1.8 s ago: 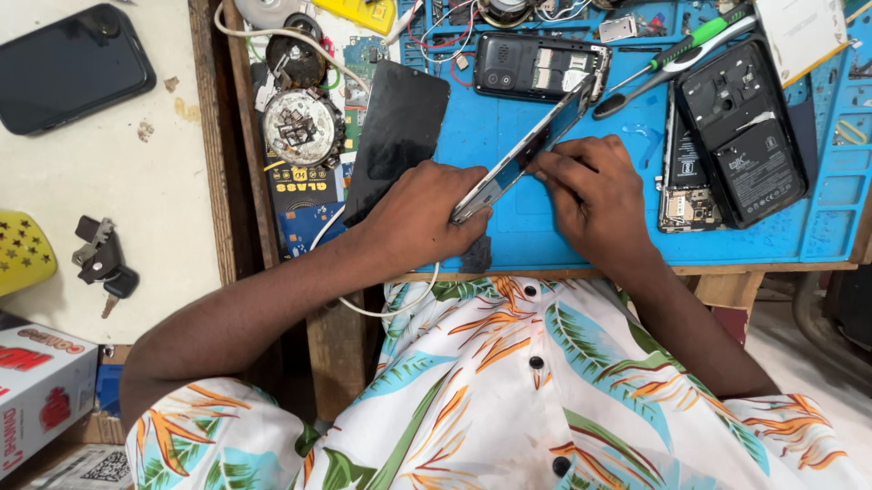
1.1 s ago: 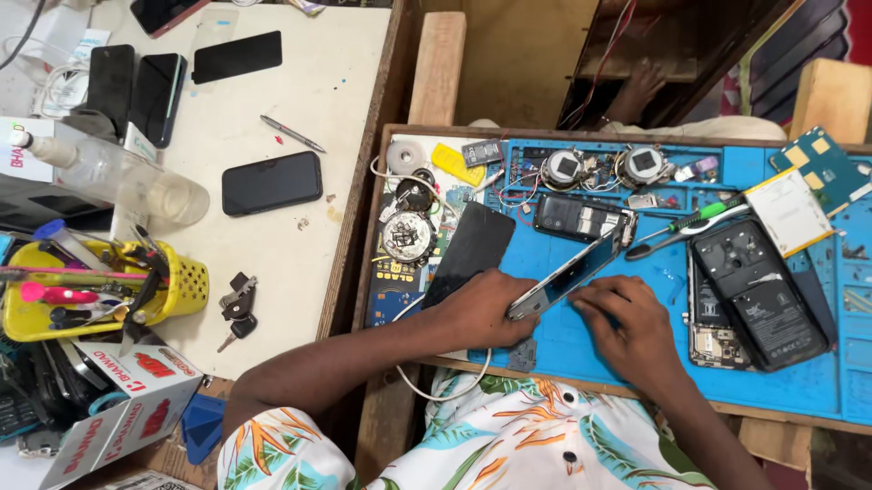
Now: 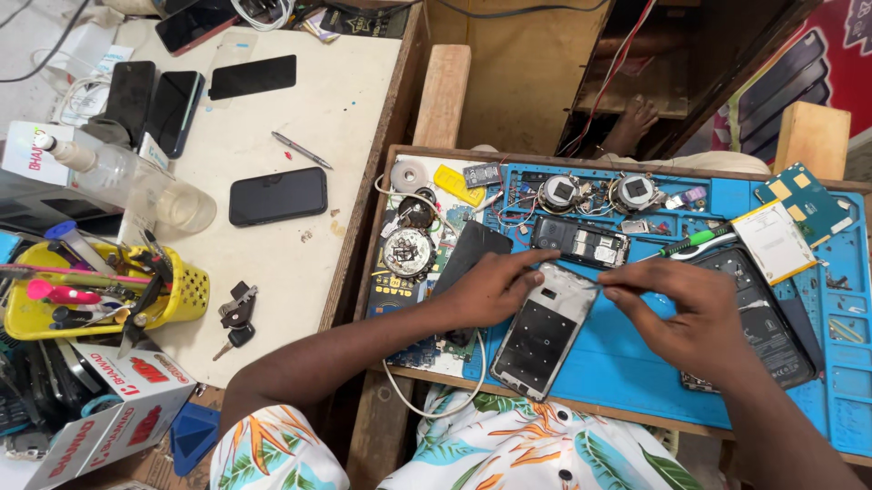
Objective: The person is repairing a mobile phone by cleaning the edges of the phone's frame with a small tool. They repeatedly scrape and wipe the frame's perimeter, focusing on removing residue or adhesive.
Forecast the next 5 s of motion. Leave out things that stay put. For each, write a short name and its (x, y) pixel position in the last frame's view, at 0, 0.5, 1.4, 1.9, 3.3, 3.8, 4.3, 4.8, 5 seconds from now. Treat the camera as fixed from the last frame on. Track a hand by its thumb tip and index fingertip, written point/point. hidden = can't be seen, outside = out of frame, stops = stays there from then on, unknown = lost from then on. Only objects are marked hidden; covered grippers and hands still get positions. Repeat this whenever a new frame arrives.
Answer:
silver and black phone frame: (544, 331) (542, 330) (537, 332) (540, 330) (561, 313) (556, 321) (554, 325) (552, 332) (552, 332)
small thin scraping blade: (597, 284) (571, 256) (563, 282) hidden (588, 257) hidden hidden hidden hidden
left hand: (542, 277)/(562, 248) (557, 293)/(558, 255) (513, 266)/(538, 252) (498, 304)/(509, 281) (501, 353)/(563, 281) (479, 350)/(559, 313) (476, 320)/(521, 317) (469, 208)/(474, 192) (473, 202)/(467, 190)
right hand: (616, 292)/(611, 275) (589, 266)/(585, 253) (581, 285)/(574, 278) (583, 307)/(567, 293) (605, 260)/(597, 249) (590, 277)/(581, 264) (587, 285)/(575, 269) (584, 291)/(571, 278) (583, 296)/(569, 283)

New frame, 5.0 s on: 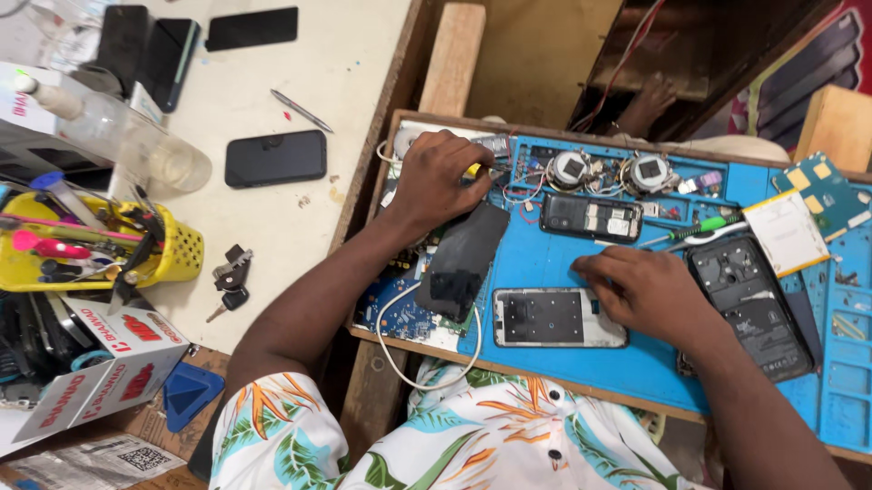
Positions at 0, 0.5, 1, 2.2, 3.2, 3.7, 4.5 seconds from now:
silver and black phone frame: (560, 317) (560, 317) (553, 308) (553, 271) (536, 270) (533, 291) (535, 291)
small thin scraping blade: hidden hidden hidden (577, 260) (597, 259) hidden hidden
left hand: (486, 178)/(482, 165) (503, 235)/(508, 216) (535, 307)/(554, 276) (541, 263)/(559, 221) (524, 264)/(531, 225) (541, 279)/(558, 201) (546, 276)/(569, 204)
right hand: (593, 282)/(579, 268) (591, 283)/(577, 269) (600, 289)/(575, 265) (606, 277)/(585, 259) (611, 275)/(599, 259) (601, 282)/(586, 262) (596, 283)/(579, 248)

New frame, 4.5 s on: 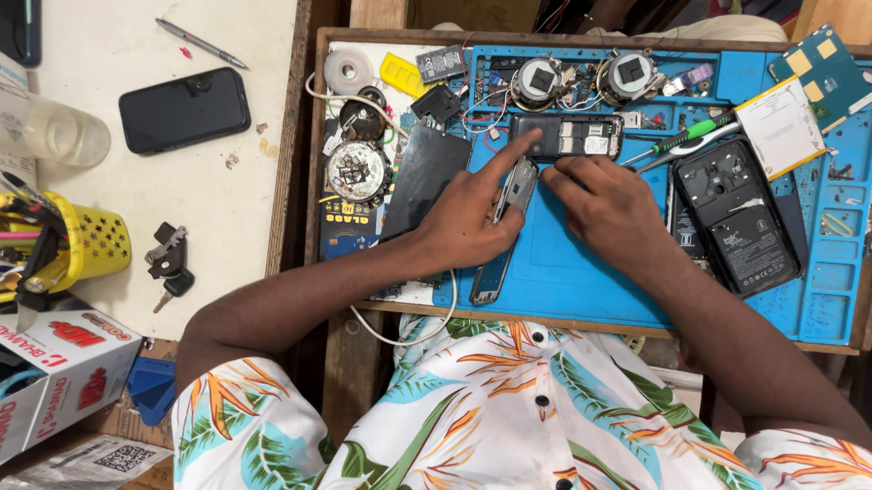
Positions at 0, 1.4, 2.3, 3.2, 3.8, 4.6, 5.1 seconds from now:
right hand: (570, 209)/(548, 173) (555, 198)/(544, 182) (567, 188)/(551, 170) (568, 201)/(544, 175) (569, 195)/(546, 175) (569, 197)/(543, 179) (564, 206)/(539, 189)

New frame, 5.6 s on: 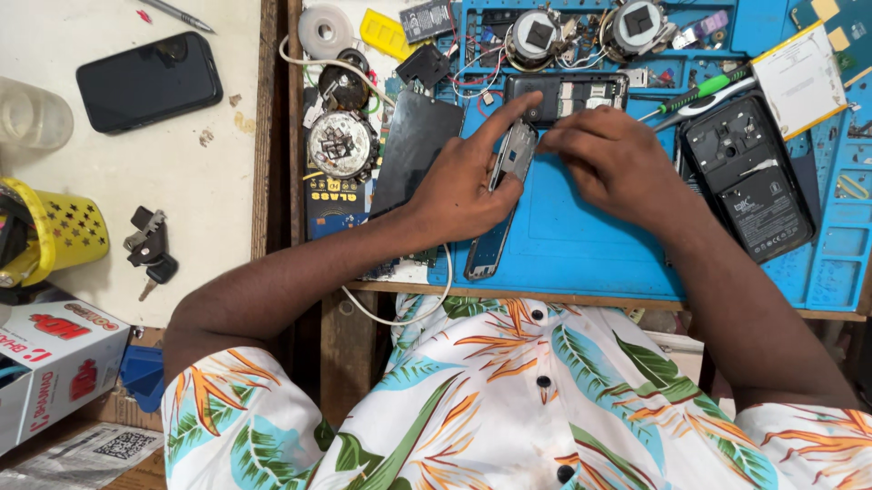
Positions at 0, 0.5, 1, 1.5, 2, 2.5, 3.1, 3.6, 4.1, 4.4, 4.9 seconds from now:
right hand: (566, 159)/(546, 143) (563, 170)/(538, 156) (558, 167)/(538, 158) (557, 169)/(540, 162) (557, 168)/(542, 162) (555, 172)/(538, 161) (558, 180)/(536, 162) (561, 175)/(539, 159) (544, 168)/(534, 145) (540, 166)/(538, 147) (542, 171)/(542, 158)

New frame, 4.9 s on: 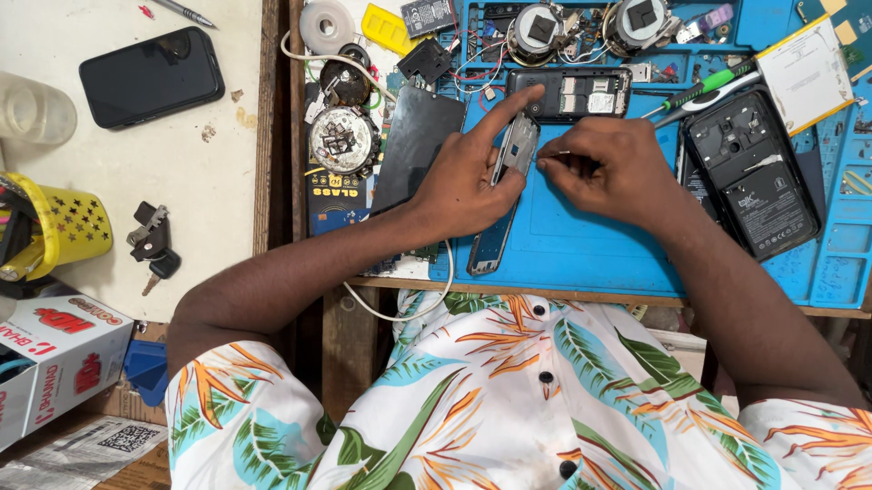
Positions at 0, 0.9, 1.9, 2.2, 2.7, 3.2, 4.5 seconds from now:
small thin scraping blade: (542, 158) (537, 168) (532, 189) (529, 181) (529, 182) hidden hidden
right hand: (546, 169)/(546, 156) (544, 177)/(539, 167) (543, 201)/(536, 190) (543, 194)/(538, 184) (544, 199)/(538, 183) (542, 211)/(536, 194) (539, 218)/(538, 204)

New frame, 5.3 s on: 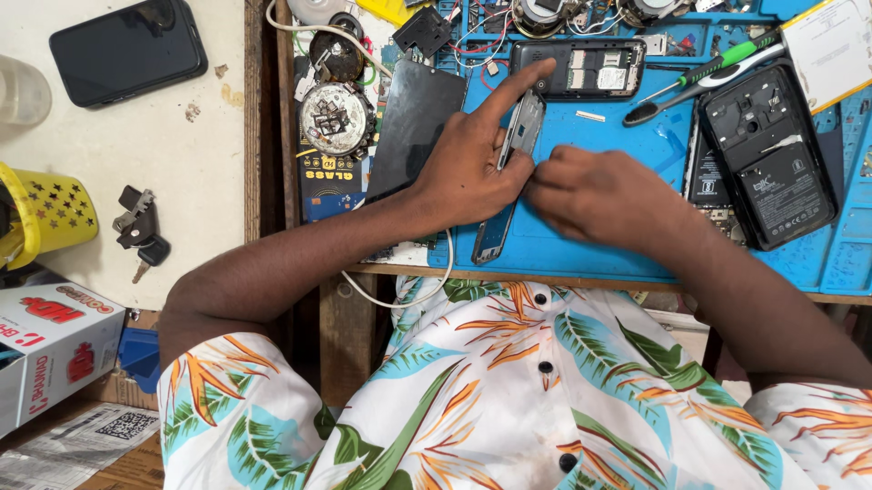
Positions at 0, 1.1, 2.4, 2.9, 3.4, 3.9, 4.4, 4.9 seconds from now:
small thin scraping blade: hidden hidden hidden hidden hidden (529, 172) (532, 197) hidden
left hand: (516, 154)/(544, 55) (515, 152)/(540, 52) (511, 149)/(537, 52) (510, 150)/(537, 50) (515, 149)/(539, 52) (507, 151)/(535, 51) stops
right hand: (553, 218)/(545, 201) (569, 196)/(543, 170) (560, 197)/(540, 175) (560, 204)/(540, 182) (554, 223)/(536, 208) (557, 194)/(537, 180) (539, 209)/(532, 198) (536, 223)/(532, 209)

